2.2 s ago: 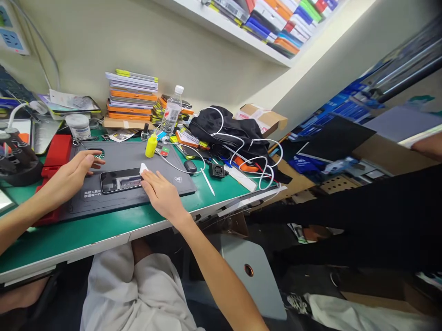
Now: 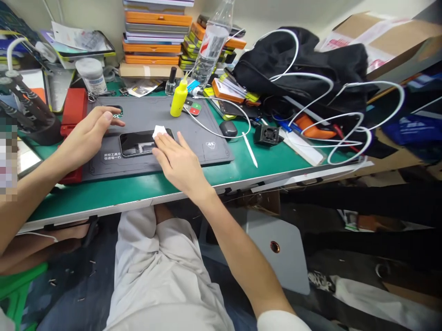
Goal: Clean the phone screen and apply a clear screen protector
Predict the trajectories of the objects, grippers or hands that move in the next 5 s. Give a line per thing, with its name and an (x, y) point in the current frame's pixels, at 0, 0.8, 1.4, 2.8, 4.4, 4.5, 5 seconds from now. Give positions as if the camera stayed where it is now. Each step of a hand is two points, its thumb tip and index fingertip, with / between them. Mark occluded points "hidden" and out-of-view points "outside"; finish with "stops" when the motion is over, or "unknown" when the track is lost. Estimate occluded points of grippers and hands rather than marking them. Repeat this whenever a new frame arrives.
white cleaning wipe: (160, 132) (147, 141) (140, 141) (157, 136) (147, 132) (151, 129) (118, 142)
left hand: (110, 113)/(120, 113) (110, 112)/(120, 114) (112, 113)/(120, 114) (114, 115)/(120, 115) (106, 112)/(111, 114) unknown
right hand: (150, 152)/(147, 140) (138, 161)/(136, 150) (129, 161)/(130, 150) (140, 156)/(141, 144) (129, 154)/(139, 138) (141, 151)/(144, 140) (108, 172)/(116, 153)

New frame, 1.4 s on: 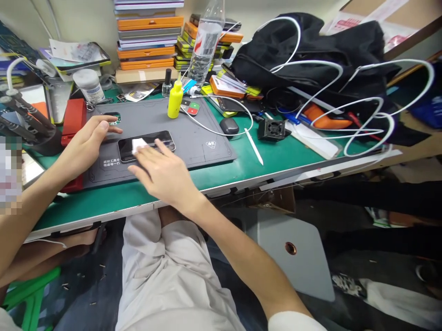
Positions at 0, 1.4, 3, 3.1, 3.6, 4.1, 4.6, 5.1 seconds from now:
white cleaning wipe: (139, 145) (156, 139) (147, 134) (152, 129) (121, 145) (159, 141) (162, 139) (156, 142)
right hand: (129, 166)/(130, 154) (139, 160)/(141, 148) (129, 159)/(138, 141) (140, 155)/(144, 144) (109, 178)/(117, 158) (161, 166)/(151, 152) (171, 161)/(154, 146) (161, 159)/(149, 155)

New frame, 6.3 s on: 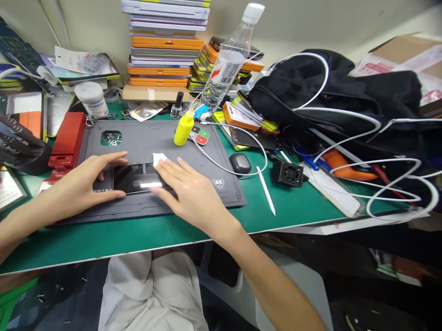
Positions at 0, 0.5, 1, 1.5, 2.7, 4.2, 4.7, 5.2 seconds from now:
white cleaning wipe: (160, 160) (118, 177) (199, 173) (201, 181) stops
black smartphone: (142, 177) (142, 177) (145, 175) (139, 164) (147, 163) stops
left hand: (129, 190)/(126, 152) (116, 162)/(116, 148) (128, 194)/(133, 166) (128, 179)/(129, 151) (121, 178)/(132, 170) (116, 178)/(142, 164) (116, 178)/(141, 164) (124, 179)/(133, 164)
right hand: (147, 186)/(148, 167) (110, 210)/(114, 184) (192, 155)/(180, 155) (156, 155)/(147, 152) (167, 168)/(159, 162) (169, 167)/(159, 162) (170, 166)/(159, 162) (172, 163)/(161, 160)

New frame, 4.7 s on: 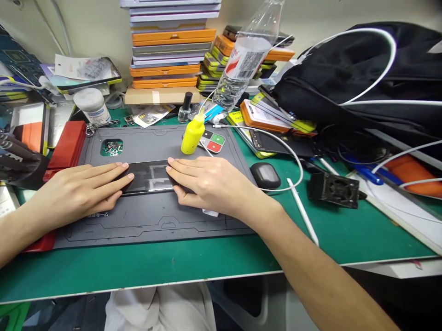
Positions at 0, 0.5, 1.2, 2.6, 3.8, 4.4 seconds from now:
right hand: (176, 179)/(163, 174) (178, 176)/(165, 172) (188, 169)/(165, 155) (172, 175)/(159, 164) (172, 178)/(160, 170) (194, 168)/(168, 166)

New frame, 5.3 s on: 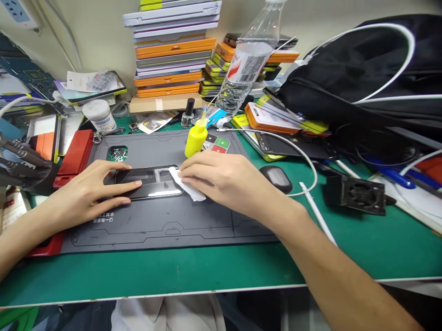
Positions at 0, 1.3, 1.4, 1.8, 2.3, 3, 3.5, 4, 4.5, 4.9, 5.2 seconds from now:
white cleaning wipe: (188, 185) (174, 184) (169, 183) (179, 184) (173, 172) (176, 180) (176, 188) (180, 193) (170, 176) (172, 193) (172, 190)
left hand: (124, 199)/(143, 185) (126, 200)/(146, 185) (126, 200)/(146, 186) (126, 201)/(145, 186) (127, 202)/(145, 185) (131, 207)/(141, 171) (131, 206)/(139, 167) (131, 207)/(139, 166) (129, 206)/(140, 170) (130, 203)/(138, 166) (131, 204)/(139, 166)
right hand: (183, 175)/(180, 184) (176, 185)/(173, 195) (173, 186)/(169, 194) (180, 180)/(179, 191) (180, 178)/(171, 177) (179, 182)/(174, 185) (179, 190)/(174, 196) (181, 188)/(180, 197) (176, 186)/(166, 180) (178, 192)/(170, 201) (176, 187)/(171, 196)

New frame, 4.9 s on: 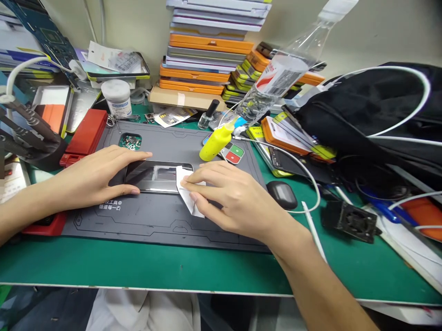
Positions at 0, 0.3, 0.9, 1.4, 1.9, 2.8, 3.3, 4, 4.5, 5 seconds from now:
white cleaning wipe: (188, 189) (187, 186) (173, 170) (187, 192) (178, 196) (176, 174) (151, 168) (176, 173) (177, 186) (130, 177)
left hand: (140, 193)/(150, 156) (141, 194)/(150, 157) (126, 159)/(142, 150) (118, 156)/(140, 151) (120, 156)/(141, 151) (119, 156)/(143, 149) (112, 149)/(134, 143) (111, 145)/(130, 141) stops
right hand: (192, 189)/(180, 197) (190, 184)/(180, 192) (176, 187)/(166, 173) (189, 187)/(189, 202) (180, 196)/(173, 203) (180, 182)/(166, 176) (145, 191)/(143, 175) (181, 190)/(169, 175) (177, 208)/(165, 186) (129, 201)/(125, 183)

